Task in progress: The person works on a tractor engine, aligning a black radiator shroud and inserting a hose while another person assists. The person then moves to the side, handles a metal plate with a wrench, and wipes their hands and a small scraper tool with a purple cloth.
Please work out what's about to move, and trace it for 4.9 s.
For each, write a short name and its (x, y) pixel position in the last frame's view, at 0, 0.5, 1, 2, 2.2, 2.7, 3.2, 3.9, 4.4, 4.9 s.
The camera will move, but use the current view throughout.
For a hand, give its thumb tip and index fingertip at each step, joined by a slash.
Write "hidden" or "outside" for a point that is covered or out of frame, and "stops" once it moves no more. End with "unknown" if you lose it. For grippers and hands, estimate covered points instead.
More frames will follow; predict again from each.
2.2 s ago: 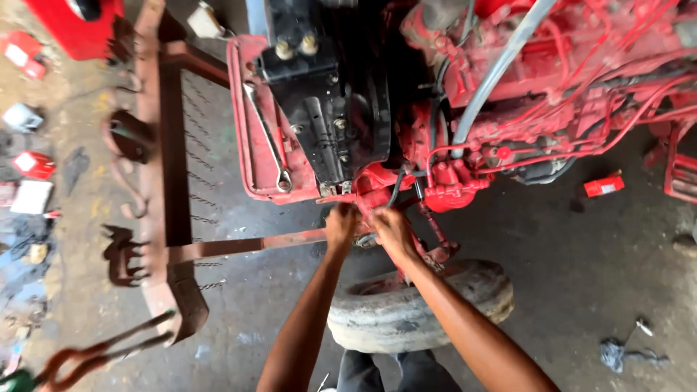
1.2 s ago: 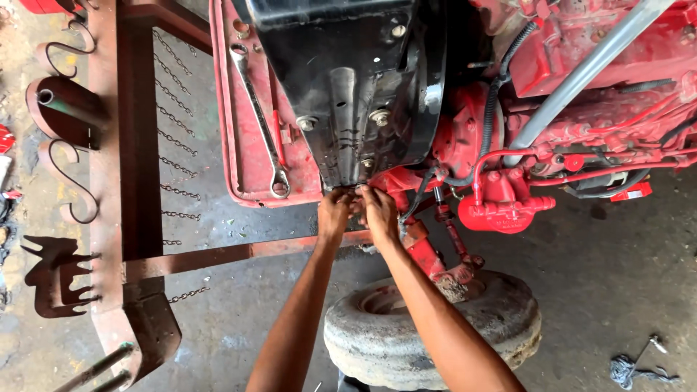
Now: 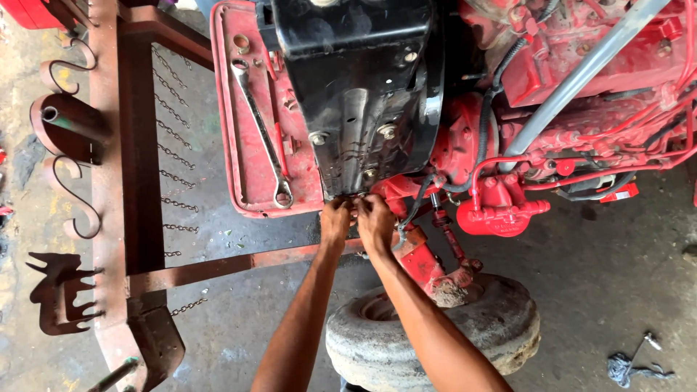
black radiator with shroud: (359, 87) (364, 90) (357, 91) (355, 86) (360, 83) (366, 92) (362, 81) (355, 60) (362, 52) (345, 28)
left hand: (345, 202)/(352, 199) (345, 205)/(347, 200) (352, 202)/(353, 200) (350, 202)/(351, 197) (364, 186)/(371, 187) (372, 168)/(372, 174) (368, 166)/(376, 178) (339, 161)/(344, 164) (340, 169)/(349, 175) (347, 177)/(354, 187)
right hand: (359, 198)/(363, 201) (363, 196)/(362, 202) (364, 194)/(363, 199) (376, 192)/(372, 196) (430, 164)/(438, 154) (427, 136)/(424, 135) (431, 135)/(433, 127) (393, 128)/(367, 145) (386, 132)/(373, 147) (379, 123)/(368, 136)

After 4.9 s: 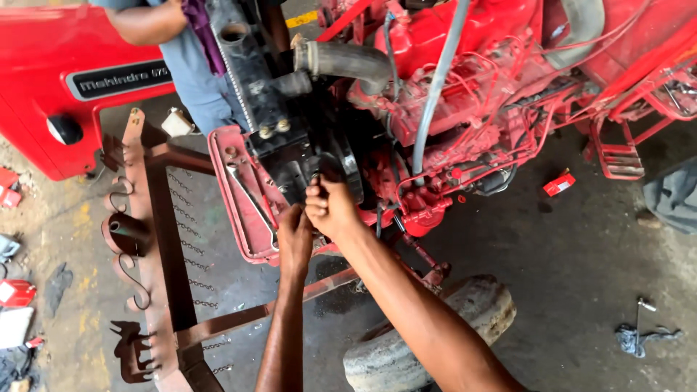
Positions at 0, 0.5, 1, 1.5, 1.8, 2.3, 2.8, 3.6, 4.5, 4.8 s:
black radiator with shroud: (285, 133) (280, 132) (458, 173) stops
pale grey rag: hidden hidden hidden (675, 63) (675, 63) (675, 63) (675, 63) outside outside outside
left hand: (306, 206)/(314, 213) (315, 235)/(323, 235) (577, 287)/(581, 281) (627, 236)/(629, 229) (694, 204)/outside outside (648, 78)/(638, 74) outside outside outside
right hand: (319, 174)/(314, 182) (315, 175)/(307, 185) (554, 248)/(540, 232) (690, 257)/(667, 239) (683, 199)/(675, 197) outside (689, 95)/(683, 96) outside outside outside

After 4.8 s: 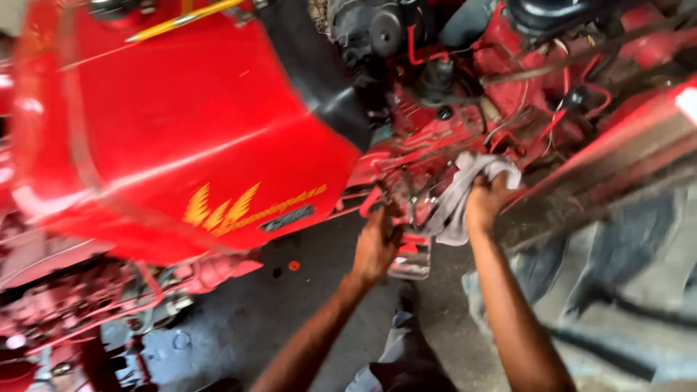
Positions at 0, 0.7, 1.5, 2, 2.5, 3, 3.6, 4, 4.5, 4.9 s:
pale grey rag: (468, 191) (434, 202) (434, 202) (434, 202) hidden hidden hidden hidden hidden hidden
purple cloth: hidden hidden (431, 128) (424, 88) (427, 182) (296, 292) outside outside outside outside
clear plastic bag: hidden (371, 103) (459, 151) (469, 186) (483, 139) hidden hidden hidden hidden hidden
left hand: (400, 227)/(393, 212) (375, 110)/(366, 110) (432, 122)/(426, 126) (406, 59)/(409, 65) (415, 156)/(416, 152) outside outside outside outside outside
right hand: (478, 177)/(491, 165) (424, 132)/(415, 133) (444, 140)/(431, 137) (453, 180)/(443, 172) (433, 179)/(425, 175) (272, 216)/(254, 216) outside outside outside outside

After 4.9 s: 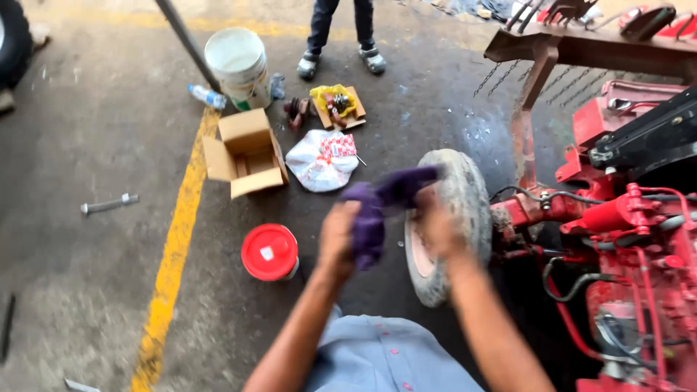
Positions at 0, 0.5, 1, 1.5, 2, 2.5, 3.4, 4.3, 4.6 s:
purple cloth: (378, 209) (435, 180) (413, 125) (373, 68) (342, 63) (326, 44) (343, 8) (334, 38) (378, 62)
left hand: (348, 209)/(355, 207) (365, 201)/(370, 213) (407, 138)/(408, 132) (379, 77)/(396, 82) (359, 39)/(364, 42) (316, 10)/(333, 15) outside (328, 48)/(321, 58) (395, 18)/(400, 32)
right hand: (425, 197)/(420, 189) (460, 138)/(446, 132) (422, 108)/(413, 109) (385, 62)/(379, 58) (352, 43)/(348, 37) (315, 28)/(311, 22) (334, 16)/(328, 21) (330, 31)/(333, 48) (351, 76)/(345, 95)

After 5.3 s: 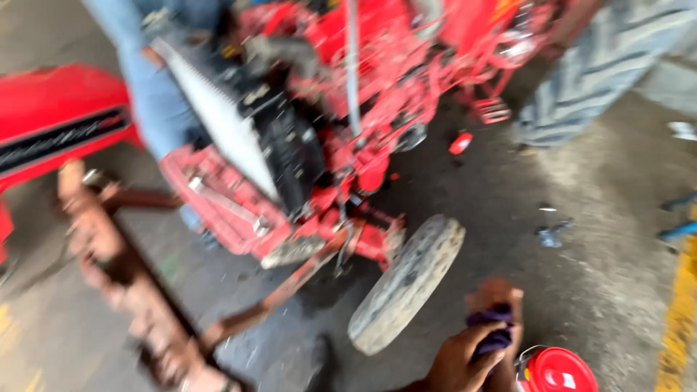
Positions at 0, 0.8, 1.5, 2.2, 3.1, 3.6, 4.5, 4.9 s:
purple cloth: (490, 329) (444, 238) (453, 218) (350, 335) (268, 357) (123, 367) outside outside
left hand: (497, 348)/(499, 321) (454, 209)/(454, 226) (455, 201)/(439, 183) (337, 308)/(339, 302) (280, 360)/(275, 312) (114, 376)/(117, 345) outside outside
right hand: (514, 294)/(490, 287) (458, 249)/(448, 246) (440, 178)/(414, 180) (344, 250)/(337, 247) (262, 328)/(255, 285) (145, 361)/(141, 345) outside outside

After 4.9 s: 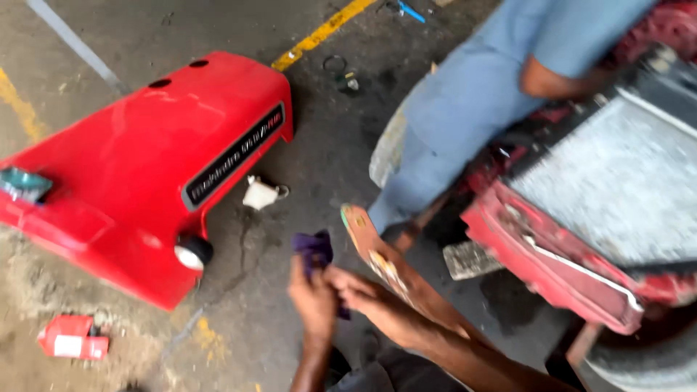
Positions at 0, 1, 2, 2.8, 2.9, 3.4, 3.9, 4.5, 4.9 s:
purple cloth: (317, 261) (342, 51) outside outside outside outside outside outside outside
left hand: (319, 265)/(316, 250) (343, 58)/(346, 68) outside outside outside outside outside outside outside
right hand: (352, 281)/(334, 271) (332, 55)/(338, 37) outside outside outside outside outside outside outside

